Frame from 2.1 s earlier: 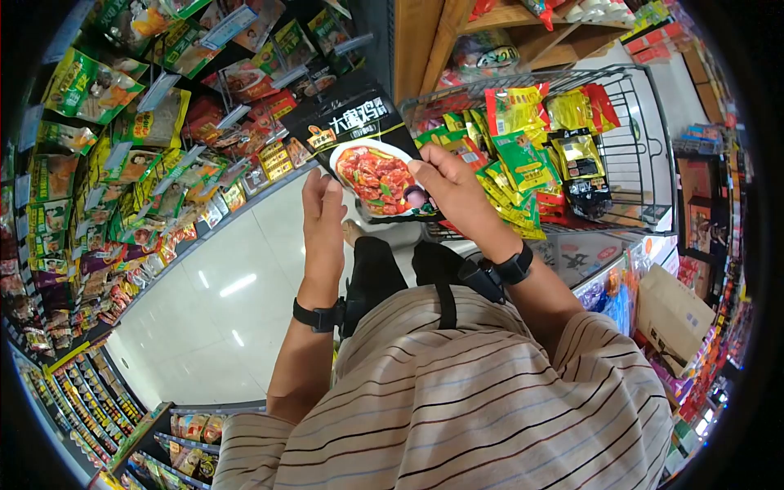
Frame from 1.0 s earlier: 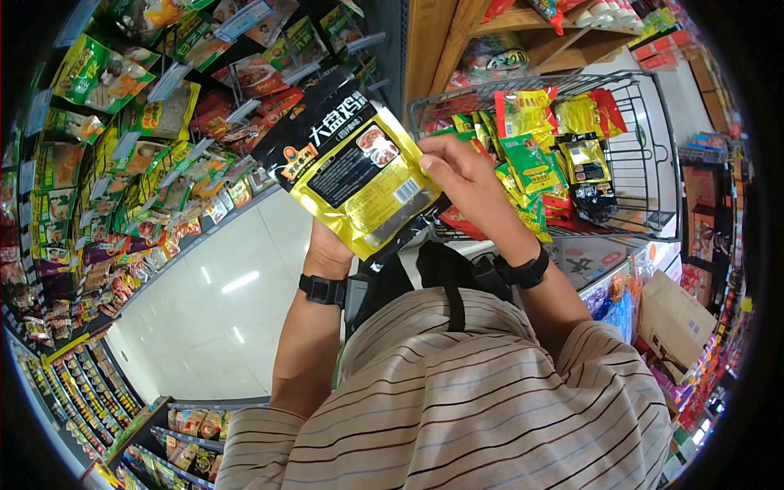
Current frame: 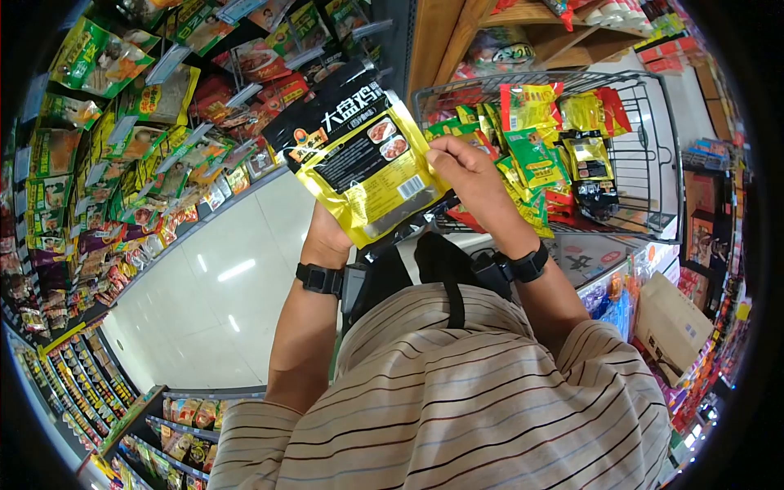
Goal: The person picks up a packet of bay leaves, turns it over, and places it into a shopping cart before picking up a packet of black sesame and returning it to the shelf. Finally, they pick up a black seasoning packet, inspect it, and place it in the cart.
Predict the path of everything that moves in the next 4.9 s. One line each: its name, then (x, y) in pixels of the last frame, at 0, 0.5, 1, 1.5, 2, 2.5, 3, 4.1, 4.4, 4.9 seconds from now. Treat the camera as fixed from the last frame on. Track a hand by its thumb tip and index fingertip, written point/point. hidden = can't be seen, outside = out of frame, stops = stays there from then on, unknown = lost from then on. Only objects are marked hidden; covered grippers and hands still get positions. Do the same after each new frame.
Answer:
black and yellow chicken seasoning packet: (359, 159) (357, 158) (343, 152) (320, 151) (302, 147) (296, 146) (301, 153) stops
left hand: (341, 162)/(368, 152) (335, 159)/(362, 148) (324, 154)/(353, 143) (307, 153)/(338, 142) (291, 150)/(323, 140) (286, 148)/(320, 135) (293, 153)/(326, 141) unknown
right hand: (430, 156)/(424, 160) (430, 148)/(421, 150) (418, 144)/(411, 146) (384, 135)/(378, 133) (352, 137)/(347, 135) (353, 132)/(347, 132) (357, 142)/(346, 138) (358, 146)/(347, 140) stops

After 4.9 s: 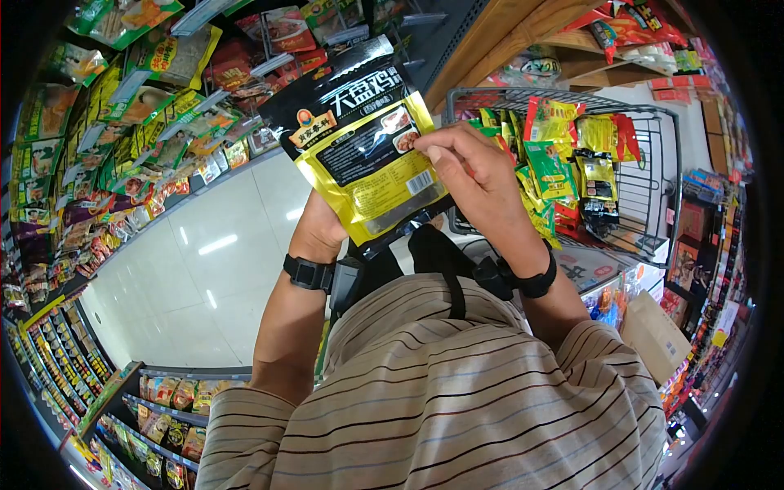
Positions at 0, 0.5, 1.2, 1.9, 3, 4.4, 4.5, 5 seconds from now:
black and yellow chicken seasoning packet: (359, 146) (355, 148) (350, 149) (350, 122) (367, 113) (361, 82) (362, 81) (352, 61)
left hand: (341, 149)/(379, 140) (345, 160)/(373, 144) (338, 155)/(373, 145) (352, 142)/(363, 140) (352, 100)/(352, 103) (345, 71)/(347, 76) (345, 70)/(348, 75) (338, 56)/(336, 64)
right hand: (438, 154)/(426, 144) (435, 159)/(423, 149) (422, 161)/(412, 150) (358, 155)/(370, 138) (386, 105)/(383, 110) (380, 69)/(382, 74) (381, 68)/(381, 74) (376, 78)/(372, 84)

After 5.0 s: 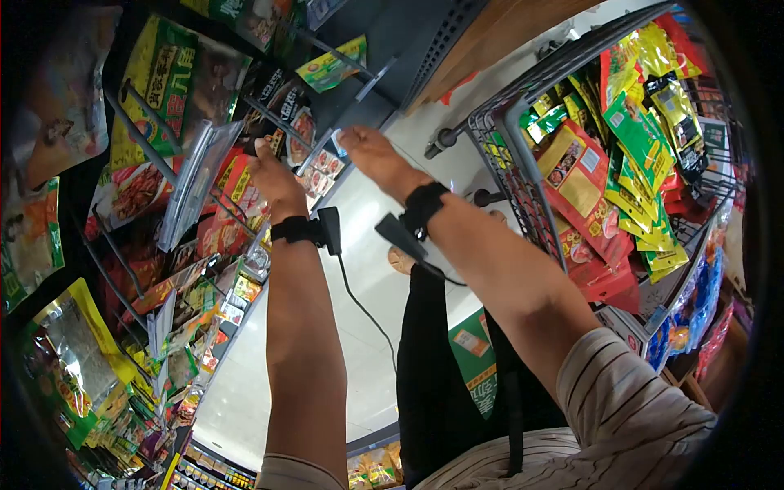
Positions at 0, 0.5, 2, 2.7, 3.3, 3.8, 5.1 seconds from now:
black and yellow chicken seasoning packet: (284, 126) (284, 105) stops
black and yellow chicken seasoning packet: (680, 122) (680, 122) (674, 126) hidden (717, 305) (669, 339) (523, 436)
left hand: (257, 139)/(265, 145) (288, 184)/(299, 174) (521, 424)/(503, 395) unknown
right hand: (337, 135)/(338, 145) (379, 273)/(368, 270) (708, 155)/(703, 158) unknown

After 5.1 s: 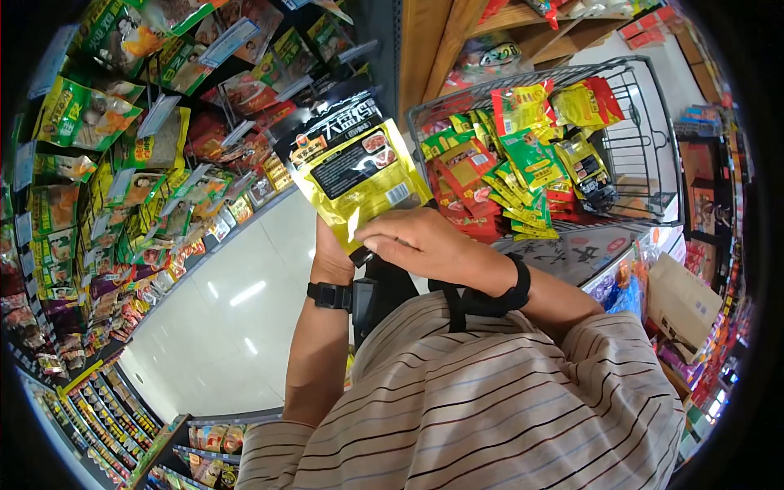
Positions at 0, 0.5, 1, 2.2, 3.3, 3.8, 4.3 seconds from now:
black and yellow chicken seasoning packet: (353, 171) (355, 172) (354, 165) (343, 163) (330, 120) (326, 118) (322, 106)
left hand: (332, 183)/(363, 172) (327, 187)/(354, 173) (315, 175)/(341, 165) (336, 170)/(343, 176) (324, 126)/(326, 131) (319, 127)/(323, 130) (312, 114)/(314, 119)
right hand: (377, 248)/(365, 240) (399, 155)/(399, 159) (392, 159)/(384, 165) (356, 171)/(358, 167) (346, 99)/(348, 103) (345, 101)/(343, 107) (349, 126)/(344, 133)

